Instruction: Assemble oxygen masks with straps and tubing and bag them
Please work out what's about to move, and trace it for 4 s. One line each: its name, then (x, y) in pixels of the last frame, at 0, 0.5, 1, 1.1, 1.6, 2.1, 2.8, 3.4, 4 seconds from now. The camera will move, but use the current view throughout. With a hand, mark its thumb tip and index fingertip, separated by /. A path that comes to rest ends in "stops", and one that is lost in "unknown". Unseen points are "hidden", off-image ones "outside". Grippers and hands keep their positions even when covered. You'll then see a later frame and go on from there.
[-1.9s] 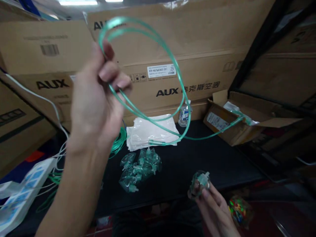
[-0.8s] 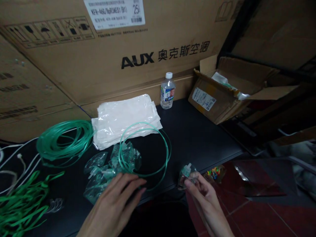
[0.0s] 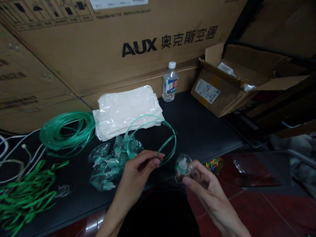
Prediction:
clear green oxygen mask: (184, 168) (178, 177) (176, 185) (176, 187) (179, 183) (180, 181) (182, 181) (192, 184) (192, 181)
left hand: (160, 159)/(164, 157) (159, 147)/(160, 147) (163, 156)/(164, 156) (163, 159)/(165, 158) (161, 157)/(161, 156) (163, 161)/(163, 162) (160, 169)/(156, 158) (169, 174)/(172, 173) (169, 173)/(175, 173)
right hand: (183, 176)/(182, 173) (180, 180)/(175, 156) (174, 186)/(174, 171) (169, 196)/(174, 175) (170, 183)/(168, 173) (171, 181)/(169, 174) (172, 180)/(169, 175) (180, 184)/(178, 179) (177, 179)/(176, 177)

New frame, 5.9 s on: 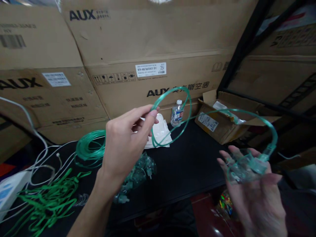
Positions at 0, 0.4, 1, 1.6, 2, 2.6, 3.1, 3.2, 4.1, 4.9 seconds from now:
green oxygen tube: (190, 117) (190, 161) (195, 176) (197, 162) (199, 168) (198, 162) (194, 162) (194, 164) (198, 188) (189, 191)
clear green oxygen mask: (244, 169) (218, 186) (241, 188) (248, 187) (223, 206) (201, 187) (185, 170) (183, 167) (173, 176) (183, 180)
left hand: (156, 114)/(159, 109) (165, 157)/(168, 155) (170, 176)/(172, 167) (174, 155)/(175, 149) (190, 179)/(185, 181) (184, 181)/(186, 183) (185, 177)/(187, 175) (186, 177)/(187, 174) (178, 186)/(178, 191) (165, 182)/(171, 185)
right hand: (269, 167)/(248, 151) (223, 171)/(214, 165) (233, 172)/(232, 167) (235, 169)/(240, 168) (229, 195)/(228, 198) (217, 192)/(214, 192) (196, 185)/(196, 186) (192, 185)/(192, 183) (206, 187)/(206, 186) (193, 188)/(194, 192)

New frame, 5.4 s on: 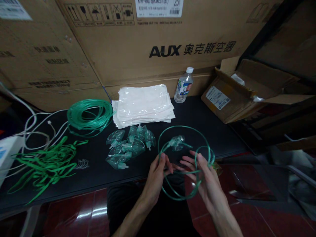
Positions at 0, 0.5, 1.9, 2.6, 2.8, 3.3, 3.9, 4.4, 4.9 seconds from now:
green oxygen tube: (186, 162) (190, 163) (196, 166) (198, 164) (193, 165) (198, 161) (195, 166) (198, 166) (200, 157)
clear green oxygen mask: (177, 143) (177, 143) (198, 152) (195, 149) (183, 150) (178, 151) (175, 152) (175, 146) (189, 144)
left hand: (166, 152)/(171, 162) (164, 141)/(169, 153) (185, 182)/(188, 183) (172, 143)/(171, 137) (180, 147)/(179, 142) (183, 159)/(172, 145) (181, 161)/(168, 142) (180, 154)/(173, 139) (170, 146)/(173, 134)
right hand: (197, 154)/(192, 153) (214, 165)/(203, 163) (183, 167)/(183, 168) (184, 166)/(186, 156) (187, 162)/(186, 156) (206, 152)/(208, 156) (199, 158)/(196, 161) (206, 150)/(208, 155) (212, 149)/(210, 143)

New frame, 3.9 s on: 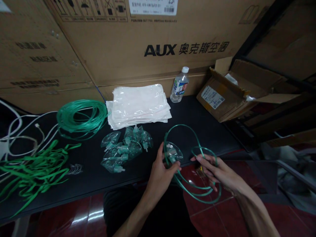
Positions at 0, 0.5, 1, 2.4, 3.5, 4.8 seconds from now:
green oxygen tube: (193, 166) (195, 166) (197, 157) (189, 145) (190, 144) (194, 140)
clear green oxygen mask: (172, 154) (173, 148) (183, 141) stops
left hand: (179, 161)/(165, 142) (178, 154)/(170, 140) (167, 147)/(170, 134) (189, 129)/(190, 124) (167, 151)/(165, 146) (179, 128)/(176, 123)
right hand: (196, 157)/(193, 160) (203, 149)/(205, 154) (209, 148)/(206, 143) (194, 128)/(192, 121) (198, 131)/(197, 128) (214, 118)/(205, 119)

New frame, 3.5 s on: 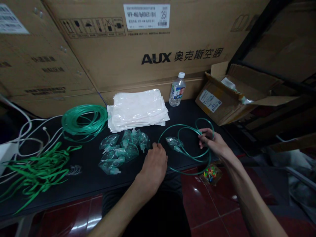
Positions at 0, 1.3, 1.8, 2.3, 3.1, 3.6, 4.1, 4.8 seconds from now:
green oxygen tube: (188, 147) (191, 143) (190, 143) (198, 142) (191, 144) (195, 135) (197, 135) (193, 140)
clear green oxygen mask: (174, 144) (174, 144) (174, 144) (174, 144) (174, 144) (190, 136) (196, 143) (203, 151)
left hand: (163, 154)/(162, 149) (177, 131)/(174, 127) (180, 131)/(178, 126) unknown
right hand: (196, 134)/(195, 131) (209, 121)/(202, 122) (200, 125)/(202, 121) (207, 128)/(205, 128) (197, 131)/(198, 128) (207, 133)/(205, 132) (204, 131)/(201, 131) (198, 126)/(196, 131)

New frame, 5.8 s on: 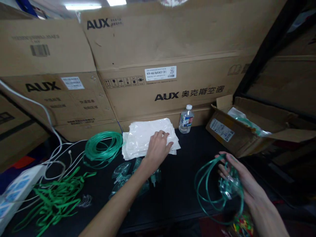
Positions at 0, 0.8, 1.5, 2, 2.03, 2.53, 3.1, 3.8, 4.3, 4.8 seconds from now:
green oxygen tube: (217, 190) (195, 199) (208, 211) outside (216, 236) outside outside outside outside outside
clear green oxygen mask: (229, 187) (202, 210) outside hidden hidden hidden outside outside outside outside
white plastic packaging bag: (151, 135) (168, 146) (174, 140) (206, 164) (209, 164) (231, 202) (270, 200) (224, 188) (178, 166) (172, 162)
left hand: (174, 143)/(172, 138) (155, 141)/(155, 141) (157, 130)/(154, 135) (197, 159)/(180, 160) (198, 162)/(181, 162) (191, 191)/(179, 172) (232, 205)/(240, 200) (193, 180)/(193, 180) (178, 191)/(176, 193) (172, 190)/(176, 187)
right hand: (222, 155)/(219, 152) (191, 162)/(192, 167) (211, 181)/(205, 183) (202, 194)/(191, 155) (201, 193)/(193, 152) (189, 228)/(192, 185) outside unknown

